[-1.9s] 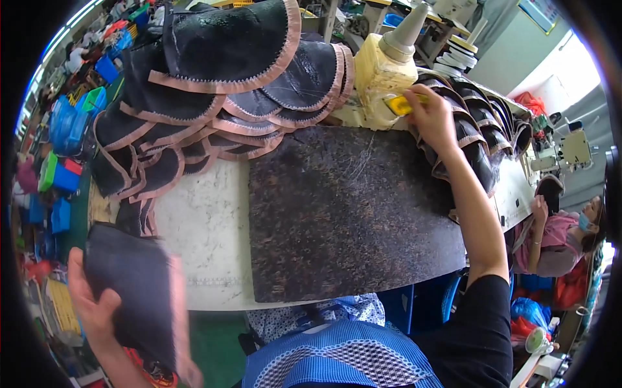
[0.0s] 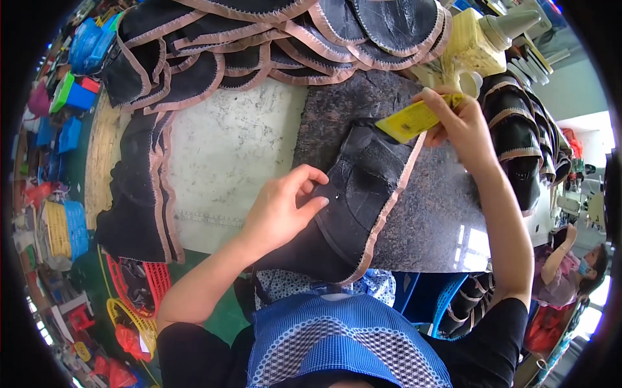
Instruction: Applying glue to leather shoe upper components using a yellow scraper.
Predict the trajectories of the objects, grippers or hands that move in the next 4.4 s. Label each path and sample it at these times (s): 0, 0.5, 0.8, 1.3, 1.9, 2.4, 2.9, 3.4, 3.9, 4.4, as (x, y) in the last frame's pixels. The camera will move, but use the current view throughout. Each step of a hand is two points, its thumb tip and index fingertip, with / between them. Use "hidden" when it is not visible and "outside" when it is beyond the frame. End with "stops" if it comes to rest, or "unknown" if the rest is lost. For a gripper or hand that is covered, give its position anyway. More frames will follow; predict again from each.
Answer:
yellow glue scraper: (416, 118) (409, 121) (389, 187) (468, 141) (479, 91) (389, 198) (371, 195) (369, 201) (372, 231) (375, 179)
black leather shoe upper with pink trim: (345, 206) (346, 206) (345, 208) (342, 199) (352, 176) (362, 179) (356, 187) (359, 179) (359, 183) (357, 185)
left hand: (324, 202)/(320, 184) (326, 202)/(323, 183) (325, 202)/(321, 182) (322, 197)/(320, 178) (242, 167)/(249, 175) (312, 217)/(312, 202) (314, 224)/(311, 211) stops
right hand: (428, 91)/(417, 104) (417, 96)/(411, 111) (389, 183)/(394, 180) (493, 121)/(481, 125) (494, 79)/(483, 83) (402, 193)/(390, 187) (370, 209)/(378, 194) (370, 212)/(378, 198) (381, 246)/(381, 226) (385, 177)/(384, 171)

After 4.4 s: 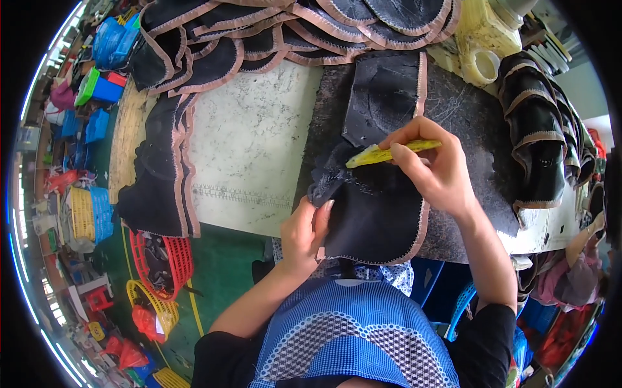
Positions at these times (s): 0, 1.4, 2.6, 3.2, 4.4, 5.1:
yellow glue scraper: (389, 153) (368, 194) (468, 137) (497, 83) (406, 231) (438, 215)
black leather shoe upper with pink trim: (374, 165) (384, 162) (376, 160) (376, 156) (384, 159) (388, 146)
left hand: (329, 205)/(327, 192) (322, 196)/(315, 191) (311, 191)/(309, 164) (306, 169)/(305, 154) (320, 146)/(324, 125) (328, 148)/(336, 124)
right hand: (399, 151)/(398, 146) (372, 210)/(377, 192) (503, 124)/(476, 122) (518, 76)/(505, 79) (402, 224)/(416, 224) (448, 208)/(450, 208)

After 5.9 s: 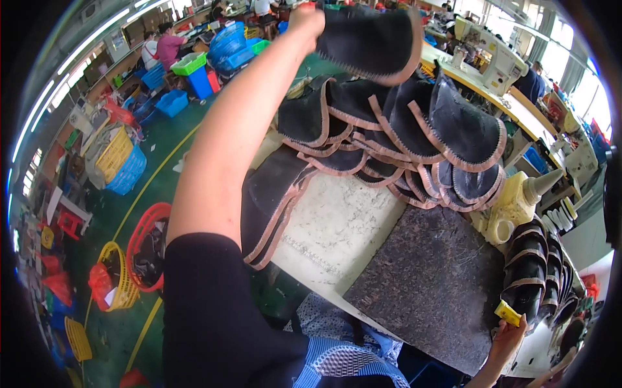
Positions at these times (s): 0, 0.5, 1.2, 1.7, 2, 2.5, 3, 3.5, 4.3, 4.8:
yellow glue scraper: (509, 313) (509, 295) (511, 241) (464, 268) (426, 260) (433, 250) (459, 252) (453, 238) (461, 233) (513, 271)
black leather shoe upper with pink trim: (369, 44) (348, 108) stops
black leather shoe upper with pink trim: (272, 199) (271, 201) (314, 200) (399, 279) (391, 278) (394, 281) (400, 278) (401, 276) (412, 274) (413, 267)
left hand: (328, 14)/(330, 16) (275, 181)/(265, 161) (249, 164)/(250, 132) (385, 261)/(394, 243) (384, 264)/(392, 245) (384, 265)/(391, 246) (386, 265)/(392, 250) (386, 264)/(399, 246) (399, 262)/(408, 241) (403, 227)/(406, 215)
right hand: (525, 316)/(519, 313) (529, 293)/(526, 282) (526, 238)/(516, 240) (486, 258)/(473, 259) (440, 249)/(433, 252) (432, 250)/(435, 250) (469, 236)/(466, 243) (465, 225)/(456, 230) (465, 243)/(465, 242) (530, 255)/(522, 256)

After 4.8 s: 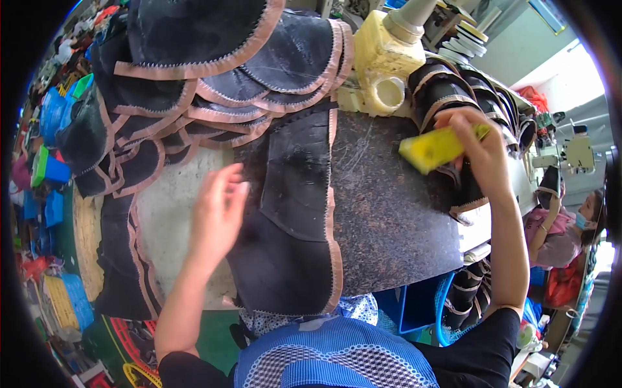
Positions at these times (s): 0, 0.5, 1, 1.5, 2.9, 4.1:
yellow glue scraper: (439, 147) (411, 95) (322, 217) (297, 244) (342, 214) (311, 204)
black leather shoe upper with pink trim: (292, 218) (296, 221) (311, 222) (307, 226) (311, 223) (310, 217)
left hand: (243, 185)/(238, 168) (222, 257)/(234, 265) (266, 269)/(262, 258) (268, 271)/(260, 269) (264, 265)/(256, 256) (248, 236)/(244, 220)
right hand: (455, 115)/(441, 120) (416, 77)/(411, 84) (330, 220)/(325, 216) (301, 256)/(303, 242) (343, 214)/(351, 205) (312, 195)/(317, 196)

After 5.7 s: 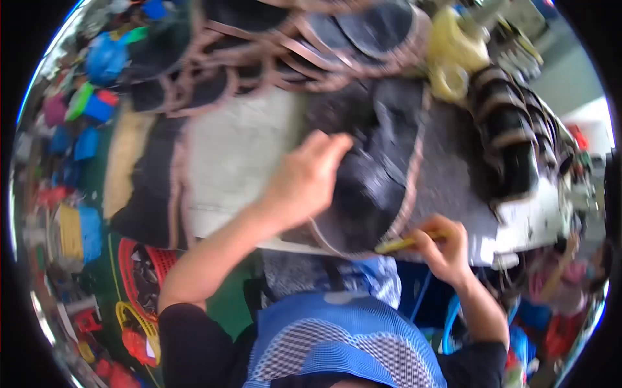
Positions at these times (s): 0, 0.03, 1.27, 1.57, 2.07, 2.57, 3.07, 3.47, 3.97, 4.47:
yellow glue scraper: (408, 242) (418, 237) (505, 155) (470, 86) (465, 102) (380, 163) (390, 137) (392, 175) (395, 177) (409, 131)
black leather shoe upper with pink trim: (374, 170) (379, 170) (188, 39) stops
black leather shoe upper with pink trim: (154, 189) (154, 189) (154, 189) (163, 171) (335, 198) (338, 203) (340, 201) (338, 201) (344, 199) (346, 198)
left hand: (337, 163)/(350, 142) (342, 165)/(356, 143) (165, 157)/(153, 145) (139, 168)/(133, 160) (326, 174)/(315, 154) (325, 184)/(328, 167) (322, 183)/(320, 165) stops
right hand: (428, 221)/(425, 224) (430, 228)/(425, 231) (529, 156)/(525, 142) (480, 78)/(478, 79) (485, 99)/(471, 98) (396, 138)/(388, 142) (393, 131)/(403, 133) (393, 165)/(398, 163) (409, 181)/(413, 177) (415, 129)/(418, 126)

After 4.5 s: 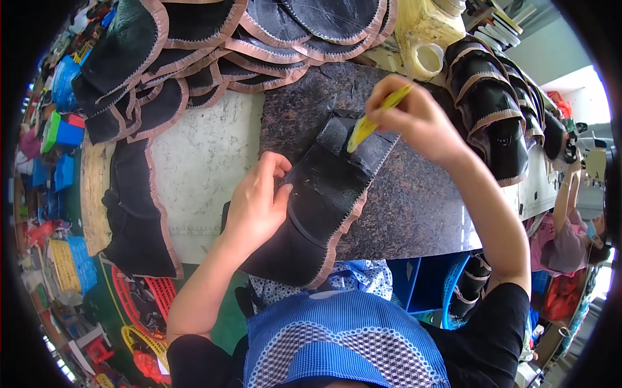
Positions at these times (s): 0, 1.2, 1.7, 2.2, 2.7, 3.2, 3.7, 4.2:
yellow glue scraper: (374, 118) (476, 70) (425, 96) (358, 178) (342, 163) (333, 204) (340, 150) (394, 185)
black leather shoe upper with pink trim: (313, 202) (320, 169) (327, 173) (330, 177) (329, 179) (327, 178) (333, 178) (338, 180)
left hand: (285, 187)/(283, 167) (295, 151)/(289, 127) (219, 183)/(235, 203) (292, 218)/(289, 201) (296, 222)/(288, 214) (297, 223)/(288, 209) (296, 220)/(287, 212) (286, 214)/(276, 200)
right hand: (381, 116)/(384, 111) (490, 58)/(477, 57) (440, 75)/(423, 83) (363, 184)/(361, 173) (342, 174)/(343, 158) (341, 218)/(338, 201) (344, 156)/(343, 149) (395, 187)/(400, 181)

